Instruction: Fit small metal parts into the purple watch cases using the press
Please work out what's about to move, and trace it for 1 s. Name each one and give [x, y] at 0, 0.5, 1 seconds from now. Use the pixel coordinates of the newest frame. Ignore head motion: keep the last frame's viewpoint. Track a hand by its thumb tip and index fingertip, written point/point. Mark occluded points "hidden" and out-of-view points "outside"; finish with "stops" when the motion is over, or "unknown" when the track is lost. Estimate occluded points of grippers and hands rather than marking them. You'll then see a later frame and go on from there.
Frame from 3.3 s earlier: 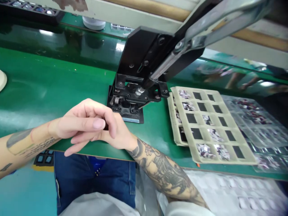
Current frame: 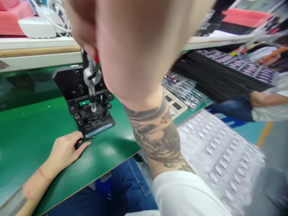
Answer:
metal press lever with red handle: hidden [85, 79] [94, 25]
left hand: [89, 142]/[81, 145] [85, 140]/[86, 138] [86, 139]/[91, 136]

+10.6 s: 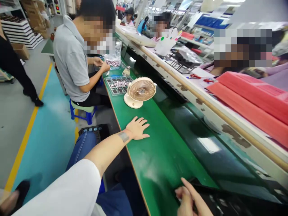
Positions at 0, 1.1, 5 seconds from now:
black tweezers: hidden [156, 152] [153, 133]
left hand: [149, 136]/[148, 125] [147, 129]/[145, 119] unknown
right hand: [178, 180]/[178, 173] [149, 151]/[153, 150] [152, 134]/[153, 137]

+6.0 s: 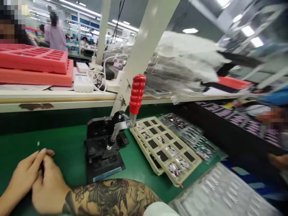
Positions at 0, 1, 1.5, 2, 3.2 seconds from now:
black tweezers: hidden [34, 163] [23, 184] [8, 212] hidden
left hand: [50, 150]/[53, 154] [22, 150]/[26, 162] [59, 153]/[57, 165] [46, 207]/[50, 181] outside
right hand: [39, 174]/[39, 154] [38, 187]/[24, 195] unknown

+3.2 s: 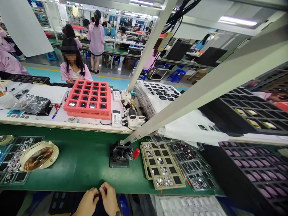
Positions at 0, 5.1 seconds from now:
right hand: [100, 185]/[100, 192] [96, 182]/[91, 182]

